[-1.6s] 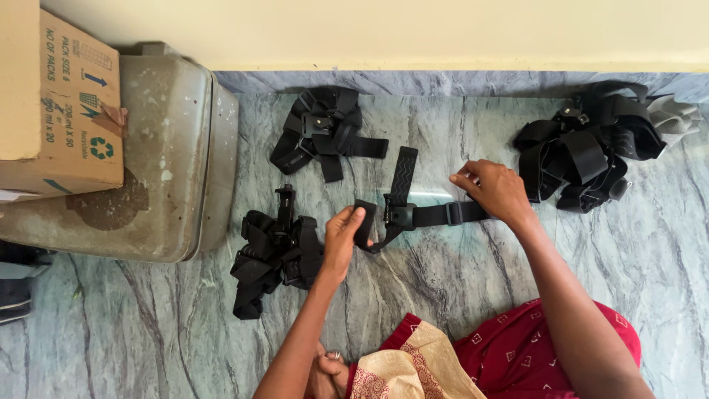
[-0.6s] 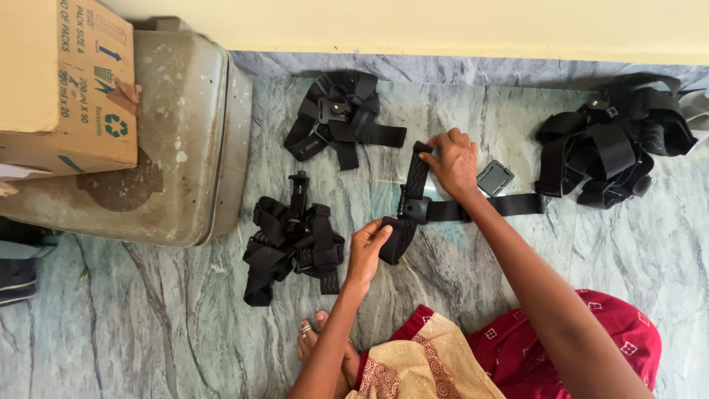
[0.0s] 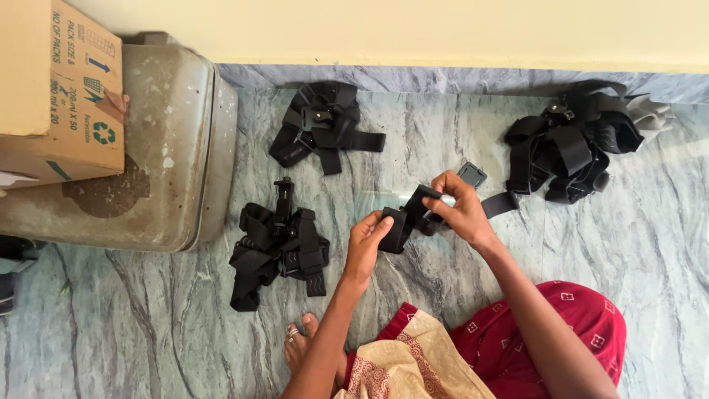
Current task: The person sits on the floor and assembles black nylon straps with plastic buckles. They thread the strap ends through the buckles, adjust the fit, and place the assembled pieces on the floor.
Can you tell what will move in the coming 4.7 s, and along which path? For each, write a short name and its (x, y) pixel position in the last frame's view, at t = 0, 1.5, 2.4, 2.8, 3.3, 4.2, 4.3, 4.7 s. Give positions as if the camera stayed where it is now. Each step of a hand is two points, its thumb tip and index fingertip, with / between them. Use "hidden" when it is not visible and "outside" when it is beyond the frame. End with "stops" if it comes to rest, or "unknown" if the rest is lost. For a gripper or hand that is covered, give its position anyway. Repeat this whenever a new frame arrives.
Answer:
black nylon head strap with mount: (411, 215) (410, 206) (392, 192) (396, 194) (398, 192) (393, 190) stops
square dark plastic buckle plate: (472, 175) (472, 175) (472, 175) (472, 175) (464, 177) (427, 196) stops
left hand: (389, 218)/(399, 214) (387, 191)/(390, 187) (358, 183)/(355, 173) (375, 195)/(371, 182) (381, 202)/(381, 192) (393, 203)/(392, 195) stops
right hand: (426, 199)/(439, 197) (433, 178)/(426, 174) (433, 195)/(423, 180) (468, 197)/(465, 194) (466, 174)/(476, 155) (424, 197)/(418, 189) stops

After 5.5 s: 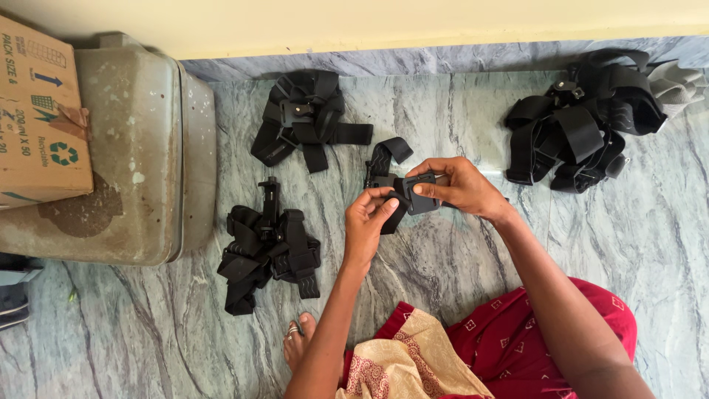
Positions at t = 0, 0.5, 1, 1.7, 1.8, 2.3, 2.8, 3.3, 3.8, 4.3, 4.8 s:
black nylon head strap with mount: (384, 184) (385, 185) (394, 204) (398, 202) (399, 200) (403, 196) (408, 196) (407, 195) (410, 198) (411, 199) (411, 204)
square dark plastic buckle plate: (421, 193) (419, 194) (398, 172) (389, 176) (388, 175) (387, 173) (392, 173) (391, 174) (395, 176) stops
left hand: (395, 201)/(394, 193) (399, 202)/(401, 200) (387, 184)/(388, 184) (380, 172)/(381, 168) (379, 173)/(380, 169) (379, 173)/(379, 170) (387, 175)/(384, 172) (384, 179)/(382, 175) (387, 179)/(384, 174) (390, 178)/(385, 173) (399, 184)/(394, 174)
right hand: (417, 191)/(410, 181) (413, 193)/(407, 181) (403, 192)/(402, 170) (399, 196)/(390, 190) (401, 191)/(392, 188) (402, 195)/(399, 195) (413, 174)/(410, 186) (408, 188)/(403, 185) (407, 187)/(413, 154) (408, 184)/(411, 155) (416, 181)/(412, 162)

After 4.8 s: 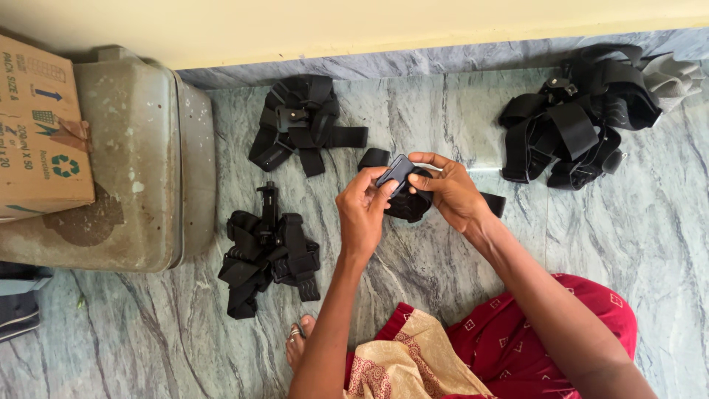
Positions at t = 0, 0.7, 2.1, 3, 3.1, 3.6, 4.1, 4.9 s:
black nylon head strap with mount: (409, 201) (406, 190) (412, 192) (416, 188) (418, 187) (407, 195) (415, 194) (427, 188)
left hand: (395, 181)/(390, 171) (385, 168)/(382, 161) (392, 170)/(390, 163) (405, 173)/(399, 155) (401, 174)/(393, 151) (395, 175)/(404, 166) (413, 193)/(399, 179) (422, 195)/(414, 170)
right hand: (413, 177)/(409, 158) (408, 190)/(409, 151) (418, 191)/(413, 177) (424, 177)/(425, 168) (425, 177)/(424, 168) (418, 182)/(412, 171) (419, 192)/(406, 175) (429, 195)/(422, 176)

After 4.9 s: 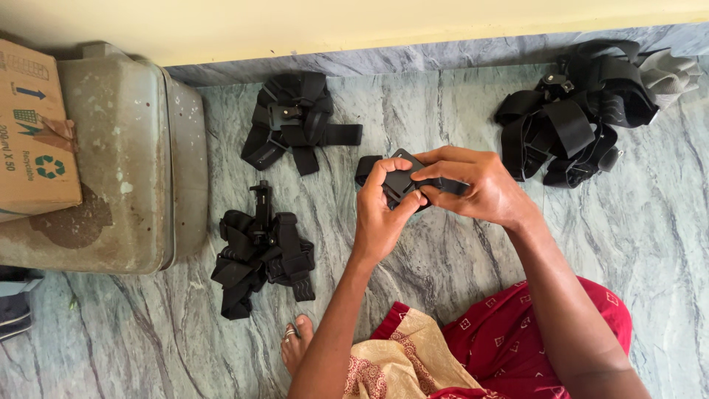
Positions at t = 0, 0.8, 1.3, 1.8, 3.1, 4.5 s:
black nylon head strap with mount: (423, 187) (422, 190) (419, 192) (419, 191) (418, 193) (410, 199)
left hand: (418, 194)/(410, 169) (420, 196)/(410, 169) (420, 197)/(413, 172) (418, 191)/(401, 157) (403, 180)/(408, 179) (403, 171)/(406, 152)
right hand: (425, 194)/(419, 175) (423, 190)/(427, 179) (424, 186)/(430, 178) (424, 181)/(426, 170) stops

